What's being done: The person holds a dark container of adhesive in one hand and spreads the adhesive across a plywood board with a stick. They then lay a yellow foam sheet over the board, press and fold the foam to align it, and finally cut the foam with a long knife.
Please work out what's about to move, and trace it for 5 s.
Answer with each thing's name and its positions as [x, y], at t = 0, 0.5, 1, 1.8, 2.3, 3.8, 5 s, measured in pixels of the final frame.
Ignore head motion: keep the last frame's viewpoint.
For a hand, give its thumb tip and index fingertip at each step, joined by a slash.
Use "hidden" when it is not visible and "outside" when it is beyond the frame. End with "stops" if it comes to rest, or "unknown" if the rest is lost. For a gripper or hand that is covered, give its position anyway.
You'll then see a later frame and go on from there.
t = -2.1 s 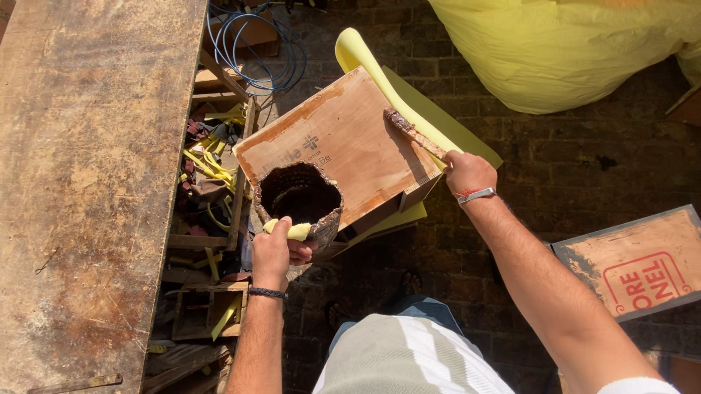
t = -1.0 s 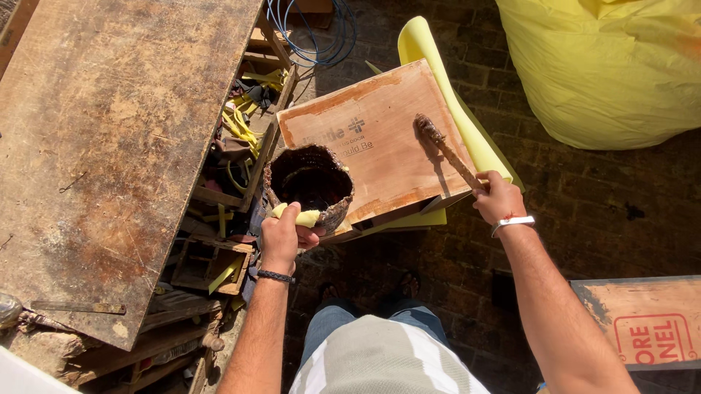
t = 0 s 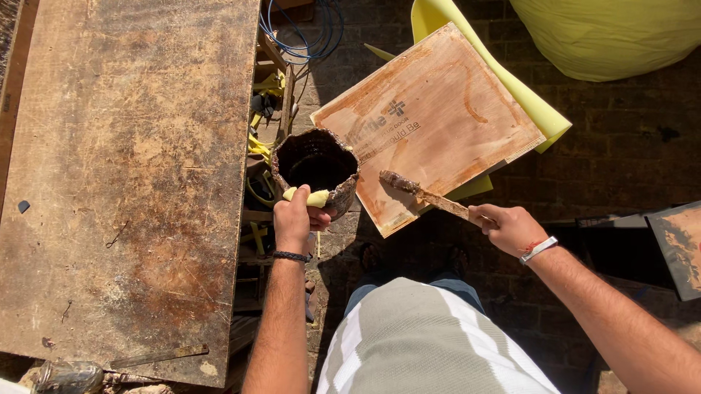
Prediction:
dark crusty adhesive can: [315, 172] [344, 174] [365, 168] [361, 167] [359, 158] [374, 160] [331, 204]
wooden glue stick: [434, 199] [468, 167] [494, 179] [428, 139] [443, 156] [500, 86] [429, 195]
left hand: [304, 188]/[324, 205] [327, 186]/[346, 202] [347, 183]/[360, 203] [356, 176]/[364, 200] [349, 172]/[359, 197] [347, 180]/[358, 202] [314, 218]/[335, 234]
right hand: [491, 218]/[478, 205] [496, 203]/[492, 196] [550, 193]/[547, 185] [488, 145]/[495, 145] [498, 187]/[492, 180] [526, 124]/[531, 118] [486, 211]/[484, 203]

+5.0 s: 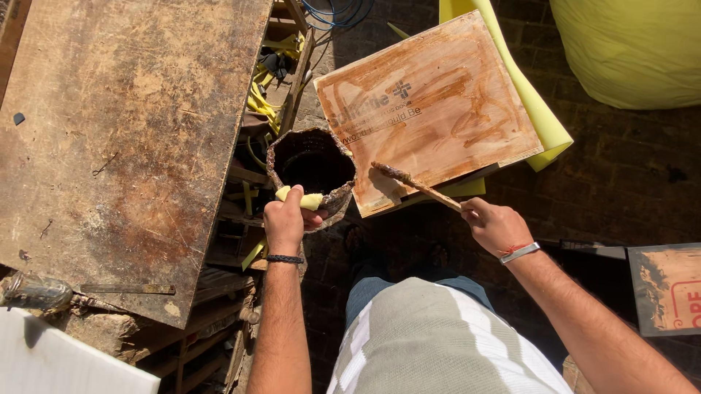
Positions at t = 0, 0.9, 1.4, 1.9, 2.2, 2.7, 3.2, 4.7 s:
dark crusty adhesive can: [311, 174] [349, 177] [305, 173] [182, 179] [94, 210] [106, 247] [108, 252] [108, 252]
wooden glue stick: [419, 187] [522, 103] [404, 105] [198, 174] [61, 213] stops
yellow foam sheet: [521, 88] [521, 88] [521, 88] [521, 88] [521, 88] [521, 88] [521, 88] [700, 30]
left hand: [297, 187]/[315, 207] [332, 191]/[348, 211] [296, 188]/[313, 211] [190, 194]/[218, 201] [117, 222]/[150, 221] [120, 256]/[156, 242] [244, 184]/[265, 186] [664, 170]/[681, 98]
right hand: [472, 213]/[471, 206] [542, 135]/[539, 141] [464, 129]/[468, 120] [182, 187]/[160, 174] [190, 200]/[178, 190] [205, 206]/[203, 198] [336, 164]/[343, 161] [553, 109]/[537, 96]

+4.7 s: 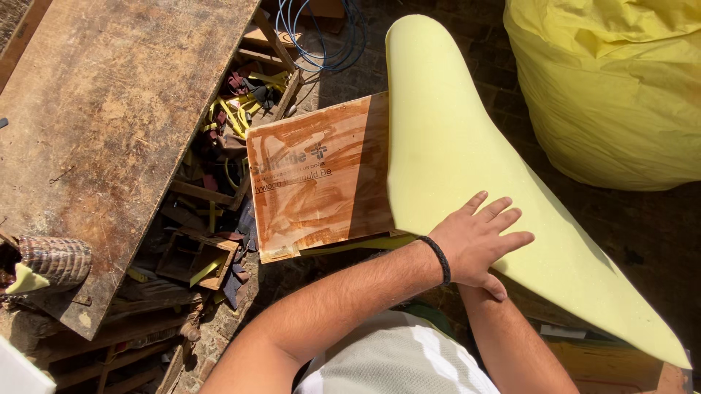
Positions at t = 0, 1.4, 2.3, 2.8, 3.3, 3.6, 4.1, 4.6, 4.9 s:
yellow foam sheet: [482, 186] [241, 53] [242, 155] [253, 176] [259, 187] [264, 180] [274, 184] [258, 173] [247, 169]
left hand: [504, 286]/[523, 223] [241, 170]/[224, 157] [270, 209]/[270, 211] [252, 241]/[240, 236] [254, 242]/[243, 239] [255, 239]/[247, 241] [264, 247]/[261, 251] [288, 280]/[285, 290] [363, 226]/[371, 196]
right hand: [445, 203]/[440, 186] outside [436, 173]/[439, 168] [412, 187]/[429, 159] [401, 199]/[410, 168] [382, 206]/[389, 174] [329, 217]/[329, 188] [277, 246]/[279, 216] [272, 255]/[277, 220]

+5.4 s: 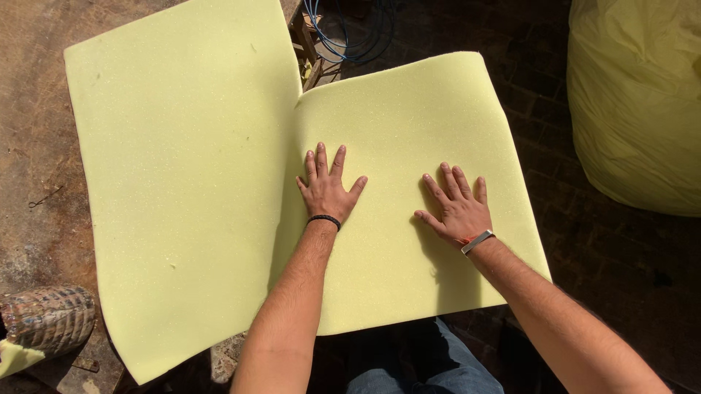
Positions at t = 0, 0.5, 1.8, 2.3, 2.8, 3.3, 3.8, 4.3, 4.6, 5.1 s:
yellow foam sheet: [296, 192] [293, 195] [305, 189] [302, 142] [243, 166] [243, 166] [243, 166] [243, 166] [318, 194] [320, 208]
long flat metal knife blade: [79, 362] [79, 362] [79, 362] [79, 362] [79, 362] [106, 333] [97, 342] outside outside [339, 388]
left hand: [364, 178]/[340, 146] [353, 202]/[322, 177] [354, 297]/[345, 264] [261, 353]/[257, 343] outside/[174, 392] outside outside [264, 357]/[267, 343] [339, 329]/[336, 301] [335, 301]/[341, 297]
right hand: [414, 216]/[422, 179] [446, 132]/[471, 100] [434, 268]/[462, 236] [333, 279]/[322, 242] [194, 347]/[192, 325] [120, 325]/[126, 297] [168, 343]/[170, 325] outside outside outside

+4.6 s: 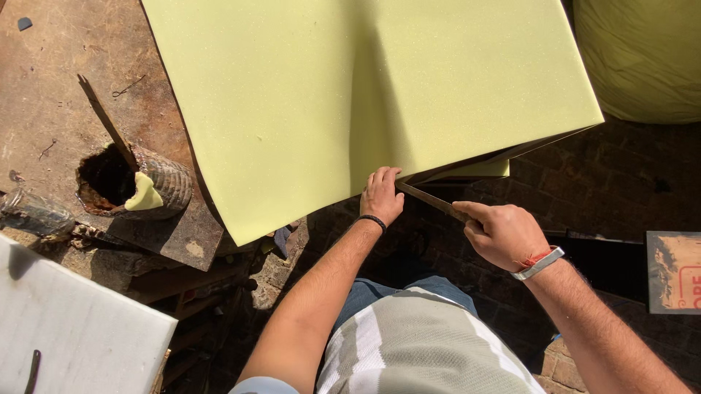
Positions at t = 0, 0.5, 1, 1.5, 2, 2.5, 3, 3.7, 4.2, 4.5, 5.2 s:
yellow foam sheet: [367, 93] [365, 112] [361, 116] [361, 114] [360, 104] [350, 94] [343, 90] [342, 78] [340, 77] [351, 85] [352, 96]
long flat metal knife blade: [434, 201] [433, 189] [430, 187] [424, 162] [421, 131] [413, 97] [400, 62] [373, 2] outside outside [366, 2]
left hand: [401, 196]/[397, 172] [392, 179]/[398, 174] [392, 185]/[402, 182] [392, 186]/[398, 185] [395, 183]/[397, 186] [395, 187]/[402, 184] [396, 188]/[407, 182] [388, 181]/[400, 174] [237, 88]/[234, 81] [213, 40]/[210, 34] [225, 50]/[227, 42]
right hand: [472, 224]/[457, 207] [455, 215]/[447, 215] [449, 217]/[446, 218] [443, 175]/[443, 181] [452, 135]/[448, 144] [446, 97]/[443, 110] [431, 66]/[431, 79] outside/[394, 15] outside [418, 58]/[418, 65] [388, 58]/[394, 63]

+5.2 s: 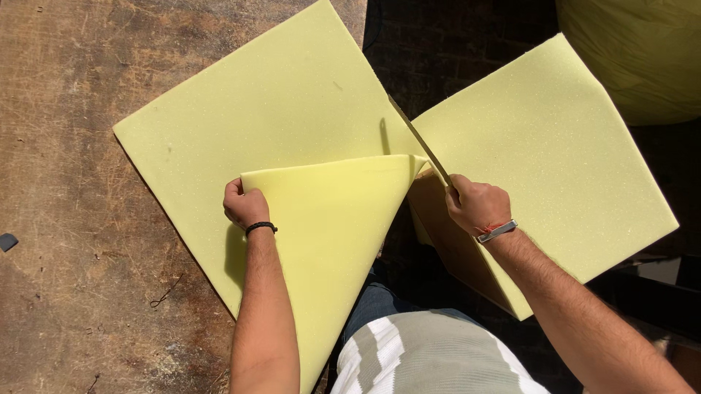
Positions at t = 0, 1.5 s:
long flat metal knife blade: [422, 144] [431, 160]
left hand: [249, 193]/[248, 184] [363, 231]/[362, 202]
right hand: [448, 186]/[453, 186] [452, 204]/[459, 205]

